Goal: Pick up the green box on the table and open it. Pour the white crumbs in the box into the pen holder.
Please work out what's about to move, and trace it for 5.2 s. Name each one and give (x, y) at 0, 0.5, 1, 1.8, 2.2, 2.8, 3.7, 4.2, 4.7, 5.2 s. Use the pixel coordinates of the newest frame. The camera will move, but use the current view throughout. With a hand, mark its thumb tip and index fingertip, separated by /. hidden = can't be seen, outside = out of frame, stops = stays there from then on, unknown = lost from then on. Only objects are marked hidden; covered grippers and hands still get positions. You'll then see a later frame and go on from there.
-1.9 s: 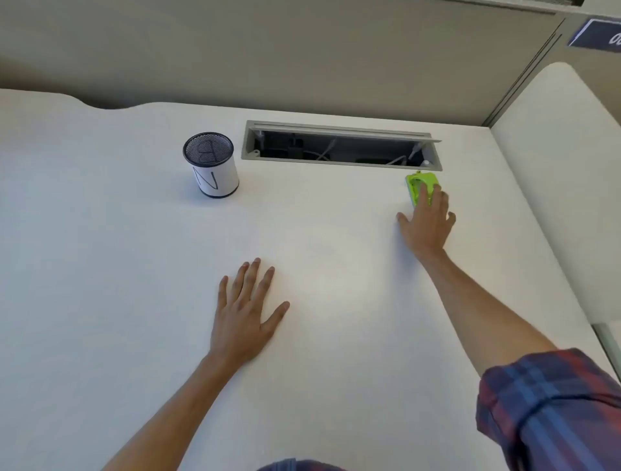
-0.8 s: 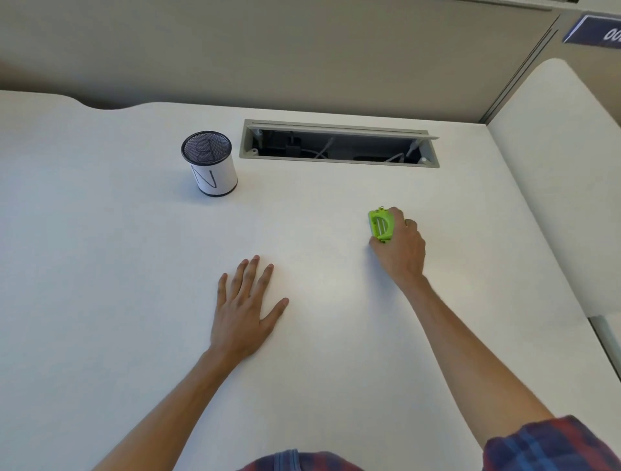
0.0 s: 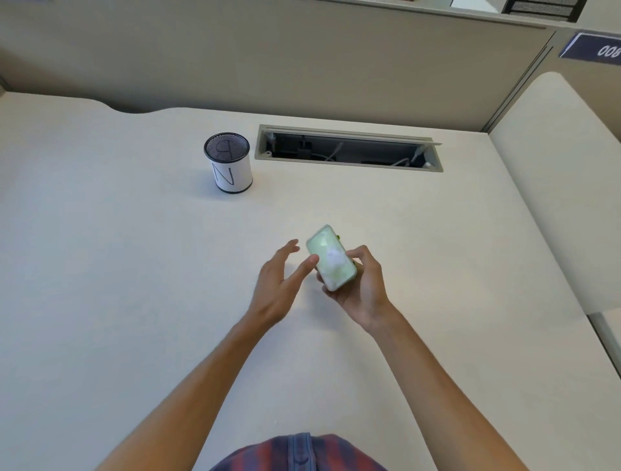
green box (hole punch): (333, 258) (312, 267) (287, 269) (284, 279) (288, 289) (291, 287) (287, 290) (288, 282) (301, 277) (301, 271)
translucent plastic lid: (331, 258) (313, 270) (286, 274) (283, 285) (281, 287) (330, 269) (337, 282) stops
white paper crumbs: hidden hidden hidden hidden (294, 301) (295, 289) (290, 291) (290, 284) (302, 280) (303, 273)
left hand: (315, 256)/(301, 240) (317, 253)/(326, 254) (291, 255)/(295, 257) (247, 244)/(293, 271) (251, 247)/(296, 267) (255, 247)/(291, 260) (261, 254)/(287, 266) (266, 245)/(286, 258) (278, 240)/(304, 260) (283, 231)/(305, 265)
right hand: (341, 255)/(320, 258) (330, 263)/(300, 269) (320, 283)/(319, 275) (291, 303)/(295, 296) (309, 293)/(305, 287) (369, 265)/(352, 266) (364, 278)/(355, 284) (368, 290)/(363, 293) (318, 273)/(291, 282) (315, 265)/(285, 270)

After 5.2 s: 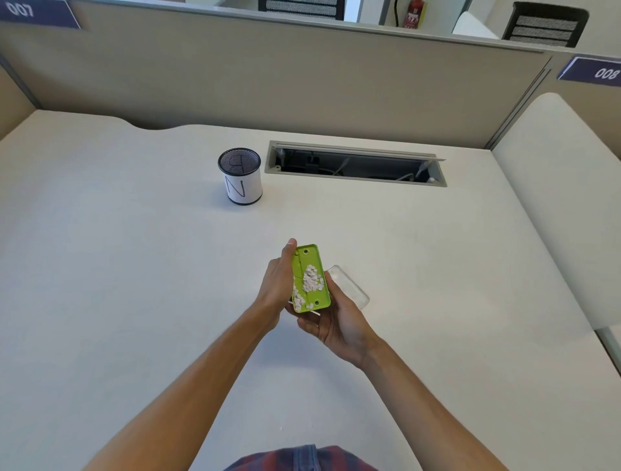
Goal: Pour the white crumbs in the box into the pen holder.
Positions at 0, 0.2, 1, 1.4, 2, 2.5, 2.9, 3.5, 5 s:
green box (hole punch): (309, 279) (306, 271) (311, 236) (310, 236) (312, 240) (320, 249) (321, 247) (293, 239) (283, 231)
black mesh pen holder with white label: (241, 176) (241, 176) (240, 168) (241, 169) (252, 190) (269, 247) (275, 273) (272, 280) (265, 287)
white paper crumbs: (310, 281) (310, 273) (310, 243) (304, 249) (307, 251) (314, 257) (314, 254) (286, 258) (277, 286)
left hand: (292, 240)/(312, 273) (296, 233)/(313, 266) (259, 190)/(226, 187) (264, 184)/(227, 174) (272, 211)/(245, 193) (289, 277)/(264, 249) (295, 301)/(272, 270) (291, 314)/(262, 265) (266, 223)/(271, 213)
right hand: (322, 273)/(293, 277) (320, 265)/(292, 267) (322, 233)/(299, 237) (319, 232)/(297, 238) (323, 236)/(299, 239) (332, 246)/(308, 248) (331, 245)/(313, 247) (295, 240)/(287, 222) (295, 215)/(273, 226)

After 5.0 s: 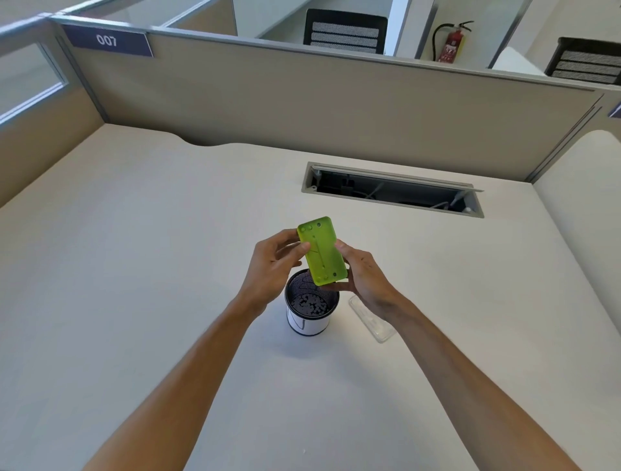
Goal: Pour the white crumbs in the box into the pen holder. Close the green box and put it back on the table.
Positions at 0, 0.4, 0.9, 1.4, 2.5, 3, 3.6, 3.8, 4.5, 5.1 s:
green box (hole punch): (322, 252) (322, 252) (322, 255) (307, 257) (343, 293) (338, 298) (344, 297) (344, 297) (334, 295) (336, 286)
translucent plastic lid: (371, 319) (371, 319) (371, 319) (368, 306) (379, 289) (353, 285) (356, 296) (356, 296) (337, 297) (340, 288)
left hand: (307, 243)/(313, 234) (309, 247)/(306, 232) (309, 242)/(319, 243) (295, 244)/(305, 248) (334, 279)/(339, 278) (345, 286)/(344, 284) (324, 276)/(341, 263) (329, 274)/(345, 264) (313, 265)/(334, 272) (316, 258)/(337, 256)
right hand: (336, 237)/(313, 246) (339, 241)/(321, 250) (341, 243)/(333, 254) (365, 312)/(383, 306) (382, 276)/(367, 283) (359, 297)/(354, 267) (346, 302)/(354, 277) (342, 307)/(353, 280) (361, 315)/(356, 311) (344, 318)/(353, 297)

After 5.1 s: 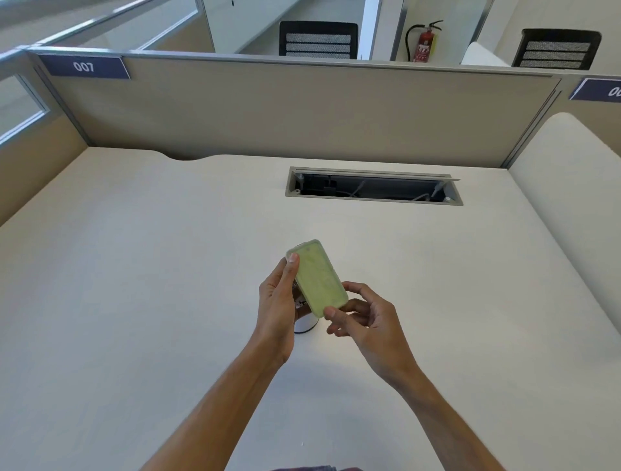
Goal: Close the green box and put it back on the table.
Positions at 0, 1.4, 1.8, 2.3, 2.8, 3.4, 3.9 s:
green box (hole punch): (316, 279) (324, 278) (332, 286) (342, 287) (400, 265) (431, 249) (430, 233)
translucent plastic lid: (317, 279) (325, 278) (333, 286) (342, 288) hidden hidden hidden
black mesh pen holder with white label: (304, 318) (304, 318) (304, 318) (304, 318) (304, 318) (304, 318) (324, 289)
left hand: (295, 253)/(315, 250) (301, 246)/(318, 255) (310, 250)/(328, 252) (327, 256)/(337, 243) (324, 306)/(321, 286) (312, 326)/(283, 276) (316, 327)/(275, 276)
right hand: (326, 308)/(334, 288) (330, 305)/(338, 273) (360, 273)/(317, 302) (354, 283)/(331, 285) (387, 276)/(410, 261) (420, 261)/(443, 255) (419, 243)/(443, 238)

